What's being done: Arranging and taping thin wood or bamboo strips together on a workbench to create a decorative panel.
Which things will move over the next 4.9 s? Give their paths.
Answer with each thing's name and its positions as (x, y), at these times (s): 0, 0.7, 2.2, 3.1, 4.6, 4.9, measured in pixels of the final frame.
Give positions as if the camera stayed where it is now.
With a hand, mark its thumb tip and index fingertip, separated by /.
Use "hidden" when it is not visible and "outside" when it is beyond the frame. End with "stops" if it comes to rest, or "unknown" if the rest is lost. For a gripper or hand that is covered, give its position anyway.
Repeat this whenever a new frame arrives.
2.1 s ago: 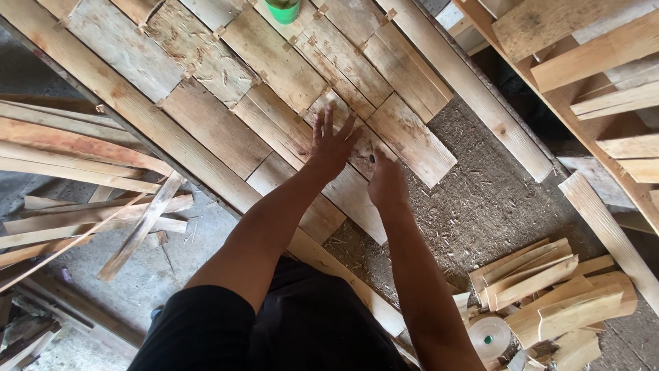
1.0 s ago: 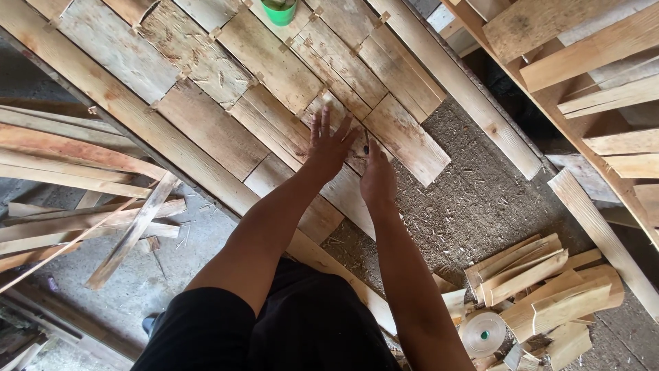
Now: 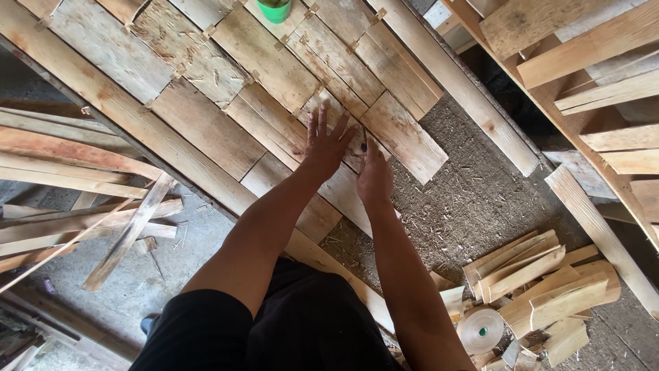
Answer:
red utility knife: (364, 146) (363, 146) (449, 221) (438, 227) stops
right hand: (366, 162)/(371, 137) (364, 161)/(369, 138) (436, 240)/(453, 213) (418, 183)/(437, 161) stops

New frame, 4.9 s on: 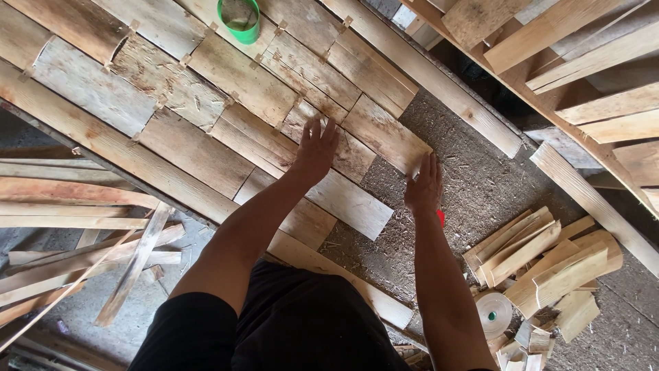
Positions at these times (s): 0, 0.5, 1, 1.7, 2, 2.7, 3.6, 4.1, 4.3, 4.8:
red utility knife: (441, 216) (441, 216) (441, 216) (429, 216) (421, 222) (379, 287) outside outside outside outside
dark-mottled veneer rectangle: (331, 142) (331, 141) (317, 155) stops
pale veneer rectangle with reddish stain: (387, 135) (377, 147) stops
long strip of brown paper tape: hidden hidden hidden hidden hidden (433, 331) (428, 343) (449, 337) (445, 326) (443, 334)
left hand: (327, 153)/(336, 128) (332, 151)/(329, 127) (306, 153)/(303, 144) (230, 302)/(247, 303) (237, 309)/(243, 318) (307, 309)/(295, 307) (408, 341)/(407, 340) (419, 337)/(419, 328) (426, 328)/(419, 324) (420, 331)/(423, 331)
right hand: (406, 175)/(429, 152) (420, 207)/(446, 190) (424, 246)/(442, 233) (423, 240)/(434, 238) (416, 244)/(433, 241) (376, 312)/(382, 306) outside outside outside outside

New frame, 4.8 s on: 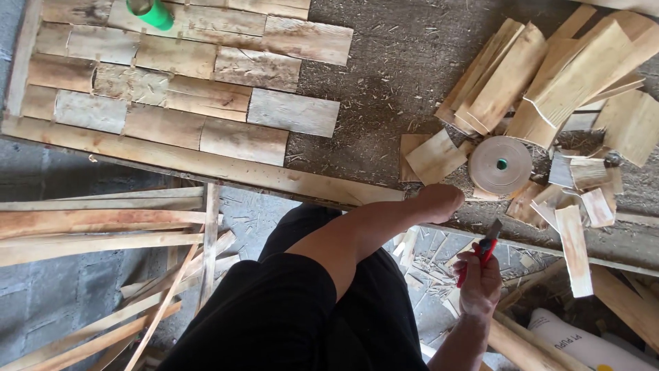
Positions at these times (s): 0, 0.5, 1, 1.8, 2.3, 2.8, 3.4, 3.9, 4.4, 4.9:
red utility knife: (484, 249) (472, 233) (455, 223) (443, 225) (398, 200) (359, 187) (354, 182) (356, 182) (391, 157) (387, 151)
long strip of brown paper tape: (468, 200) (462, 198) (462, 196) (424, 189) (354, 179) (330, 177) (331, 175) (340, 172) hidden hidden
small piece of brown paper tape: hidden hidden hidden hidden hidden hidden hidden hidden (355, 156) (351, 139)
left hand: (446, 211)/(450, 210) (443, 210)/(453, 206) (439, 210)/(457, 205) (417, 192)/(414, 187) (356, 175)/(360, 163) (335, 174)/(340, 159) (334, 177)/(341, 157) (340, 176)/(345, 158) (357, 161)/(357, 156) (357, 162)/(353, 146)
right hand: (472, 255)/(473, 246) (470, 243)/(472, 234) (460, 234)/(461, 223) (443, 237)/(448, 226) (398, 211)/(397, 198) (356, 190)/(353, 180) (354, 189)/(348, 177) (366, 192)/(356, 181) (390, 170)/(393, 162) (381, 162)/(383, 154)

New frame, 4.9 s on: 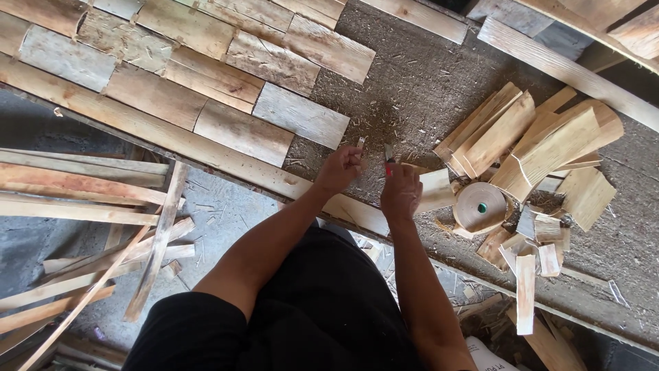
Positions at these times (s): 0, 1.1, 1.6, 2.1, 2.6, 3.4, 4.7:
green plastic cup with sponge: outside outside outside outside outside outside (210, 22)
small piece of brown paper tape: (360, 144) (329, 169) (327, 162) (324, 163) (321, 166) (332, 174) (333, 124)
left hand: (360, 168)/(360, 151) (199, 21)/(194, 11) outside outside outside (237, 14)/outside (256, 37)/(241, 5)
right hand: (386, 175)/(390, 167) (332, 167)/(335, 164) (329, 165)/(331, 161) (328, 165)/(330, 162) (327, 164)/(328, 162) (337, 177)/(339, 173) (338, 125)/(339, 124)

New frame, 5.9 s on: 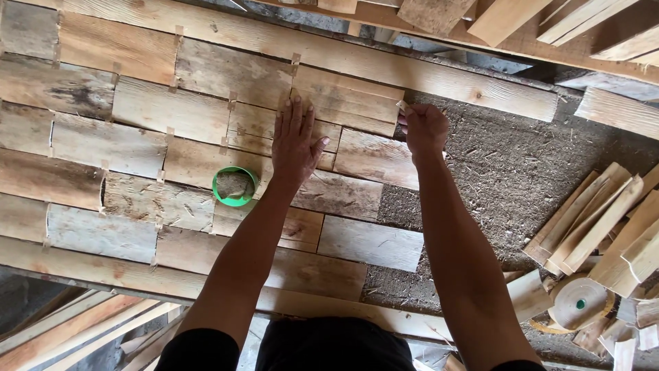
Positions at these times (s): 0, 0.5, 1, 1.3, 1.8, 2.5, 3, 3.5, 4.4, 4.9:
small piece of brown paper tape: (402, 105) (403, 104) (402, 107) (404, 108) (451, 153) (442, 163) (445, 165) (447, 169) (329, 219) (285, 236)
left hand: (330, 138)/(310, 105) (329, 139)/(310, 105) (329, 140)/(310, 105) (330, 141)/(311, 107) (336, 146)/(305, 105) (341, 152)/(304, 104) (341, 152)/(303, 104) (338, 151)/(303, 106) (322, 209)/(325, 206) (267, 227)/(273, 225)
right hand: (407, 109)/(408, 109) (408, 108)/(407, 108) (406, 111)/(406, 111) (410, 113)/(410, 112) (455, 157)/(456, 157) (444, 166)/(445, 165) (445, 168)/(446, 168) (448, 172)/(449, 171) (334, 218)/(338, 212) (293, 232)/(289, 228)

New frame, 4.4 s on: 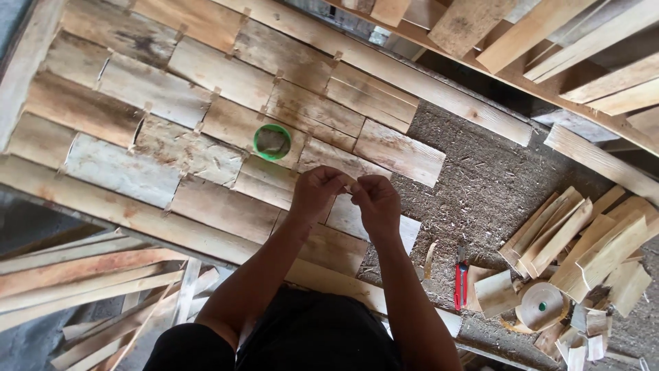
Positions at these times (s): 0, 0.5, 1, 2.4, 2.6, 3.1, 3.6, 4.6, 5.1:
small piece of brown paper tape: (349, 188) (310, 192) (281, 205) (276, 147) (280, 147) (276, 148) (271, 148) (270, 150) (266, 152)
left hand: (344, 178)/(346, 177) (295, 183)/(300, 182) (277, 194)/(278, 189) (270, 141)/(238, 138) (262, 139)/(239, 137) (275, 139)/(239, 137) (256, 145)/(256, 143) (259, 152)/(259, 159) (258, 152)/(257, 157)
right hand: (355, 185)/(359, 181) (320, 187)/(316, 185) (285, 208)/(280, 204) (278, 146)/(286, 135) (284, 143)/(292, 134) (277, 145)/(287, 138) (280, 146)/(287, 134) (279, 139)/(287, 137) (273, 142)/(285, 135)

